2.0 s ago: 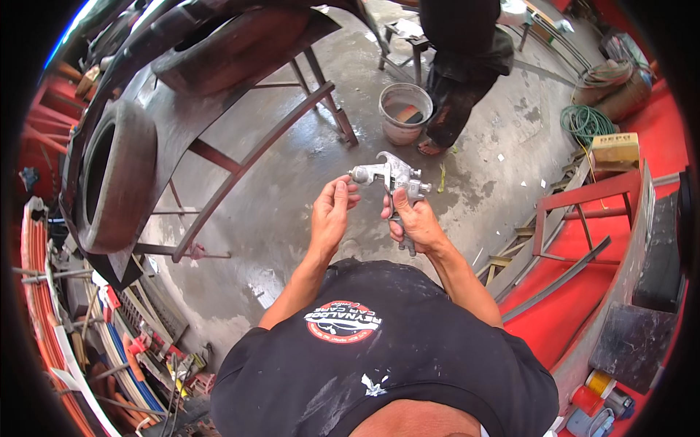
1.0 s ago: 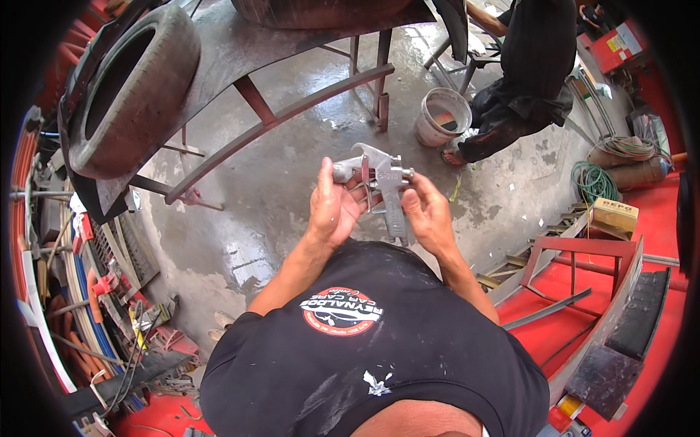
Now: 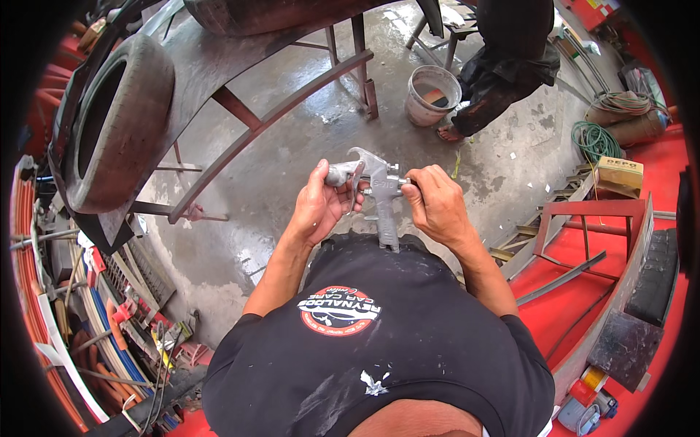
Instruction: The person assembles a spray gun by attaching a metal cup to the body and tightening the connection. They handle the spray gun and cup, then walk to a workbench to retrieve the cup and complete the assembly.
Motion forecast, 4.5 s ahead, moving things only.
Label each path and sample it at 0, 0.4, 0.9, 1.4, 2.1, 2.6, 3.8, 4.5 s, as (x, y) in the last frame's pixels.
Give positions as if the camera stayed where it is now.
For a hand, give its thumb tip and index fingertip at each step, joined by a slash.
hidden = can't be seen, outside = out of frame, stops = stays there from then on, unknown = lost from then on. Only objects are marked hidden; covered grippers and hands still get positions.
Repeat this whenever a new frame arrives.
silver metal spray gun: (378, 179) (374, 181) (376, 179) (398, 183) (405, 183) (403, 182) (418, 188) (402, 184)
left hand: (322, 160)/(360, 171) (317, 164)/(356, 173) (318, 164)/(357, 173) (345, 163)/(375, 170) (353, 160)/(380, 167) (350, 161)/(377, 168) (372, 205)/(375, 188) (369, 182)/(369, 172)
right hand: (403, 184)/(412, 181) (402, 183)/(407, 187) (401, 186)/(412, 193) (402, 189)/(376, 196) (415, 190)/(387, 189) (411, 190)/(386, 196) (452, 173)/(396, 207) (428, 173)/(397, 209)

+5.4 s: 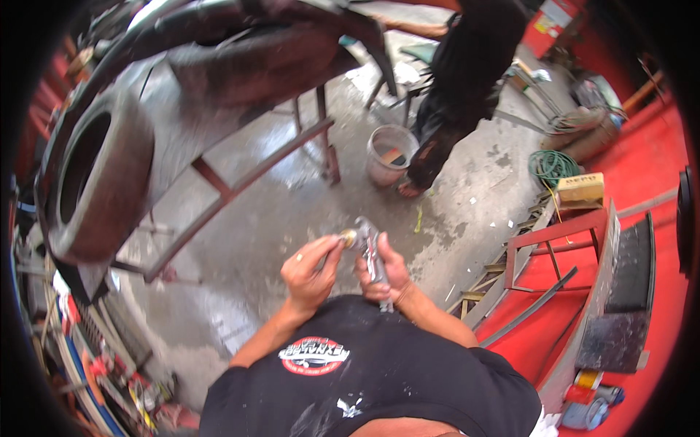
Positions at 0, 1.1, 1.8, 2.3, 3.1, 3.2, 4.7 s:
silver metal spray gun: (369, 245) (377, 235) (339, 242) (294, 293) (157, 388) (150, 389) (46, 269)
left hand: (340, 244)/(336, 237) (325, 228)/(325, 221) (306, 244)/(311, 237) (275, 304)/(275, 297) (156, 393)/(154, 392) (152, 394)/(150, 393) (45, 280)/(47, 282)
right hand: (387, 233)/(364, 266) (387, 237)/(360, 257) (341, 263)/(344, 257) (308, 305)/(304, 288) (160, 396)/(154, 384) (152, 397)/(147, 386) (41, 268)/(46, 276)

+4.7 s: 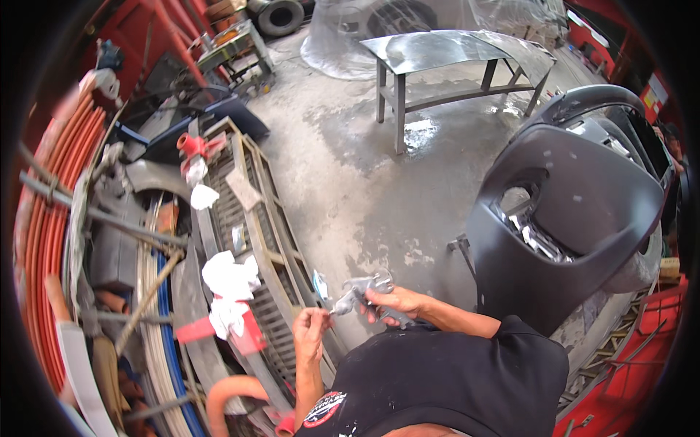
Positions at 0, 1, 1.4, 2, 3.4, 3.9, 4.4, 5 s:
silver metal spray gun: (367, 292) (298, 64) (302, 33) (353, 5) (496, 8) (522, 13) (554, 27) (577, 35)
left hand: (316, 311)/(322, 317) (280, 70)/(282, 76) (291, 38)/(292, 41) (338, 7)/(336, 8) (493, 6)/(494, 9) (518, 13)/(518, 14) (553, 25)/(551, 26) (573, 33)/(572, 33)
right hand: (366, 290)/(365, 310) (294, 58)/(296, 68) (299, 27)/(305, 33) (349, 4)/(352, 7) (494, 5)/(493, 7) (522, 9)/(524, 12) (553, 24)/(552, 26) (576, 33)/(576, 35)

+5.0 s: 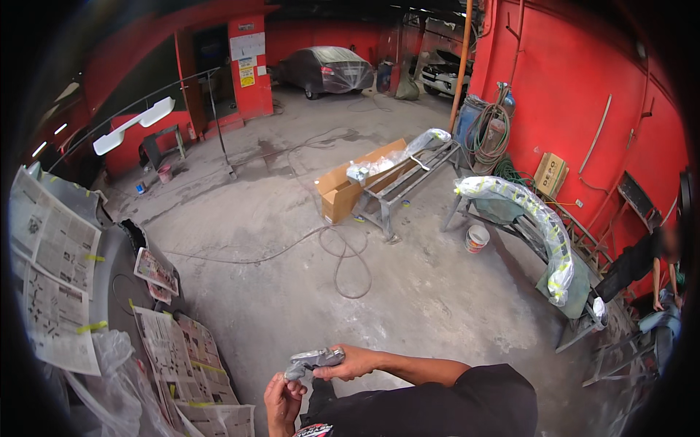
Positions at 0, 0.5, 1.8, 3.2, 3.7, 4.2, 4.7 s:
silver metal spray gun: (312, 361) (283, 207) (206, 134) (175, 133) (164, 139) (142, 148) (125, 158)
left hand: (282, 373)/(286, 379) (259, 210)/(261, 214) (193, 138)/(194, 137) (170, 136)/(172, 138) (160, 144)/(160, 146) (138, 153)/(138, 155) (122, 162)/(122, 164)
right hand: (315, 372)/(332, 376) (285, 208)/(276, 219) (207, 132)/(203, 138) (173, 132)/(175, 134) (163, 137)/(166, 138) (141, 146)/(143, 147) (124, 156)/(127, 157)

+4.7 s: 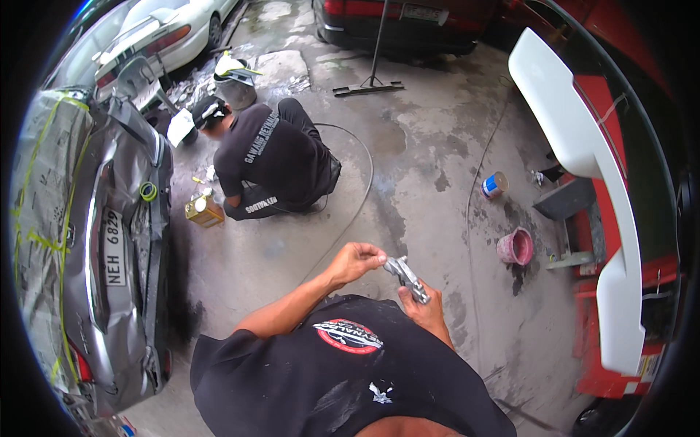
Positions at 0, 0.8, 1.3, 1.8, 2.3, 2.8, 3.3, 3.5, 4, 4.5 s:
silver metal spray gun: (406, 276) (384, 67) (358, 40) (327, 10) outside outside outside stops
left hand: (385, 260)/(384, 259) (369, 73)/(372, 80) (348, 47)/(351, 51) (320, 14)/(324, 18) (274, 2)/(276, 4) outside outside (261, 3)/(262, 4) (263, 7)/(261, 8) outside
right hand: (397, 289)/(406, 291) (386, 62)/(391, 67) (362, 33)/(363, 35) (327, 7)/(327, 7) outside outside outside stops

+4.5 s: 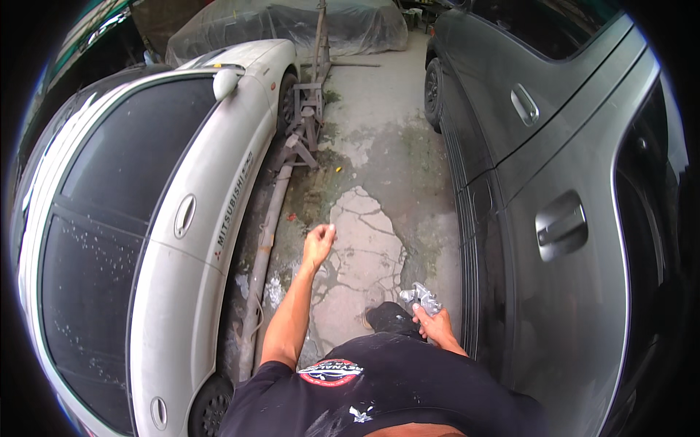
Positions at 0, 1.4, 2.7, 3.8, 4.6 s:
silver metal spray gun: (423, 299) (395, 9) (454, 7) (497, 14) (510, 14)
left hand: (334, 226)/(333, 232) (342, 69)/(338, 73) (414, 24)/(410, 26) (467, 30)/(464, 30) (484, 28)/(482, 29)
right hand: (418, 306)/(418, 315) (392, 9)/(393, 13) (452, 6)/(452, 8) (495, 13)/(495, 14) (509, 14)/(508, 15)

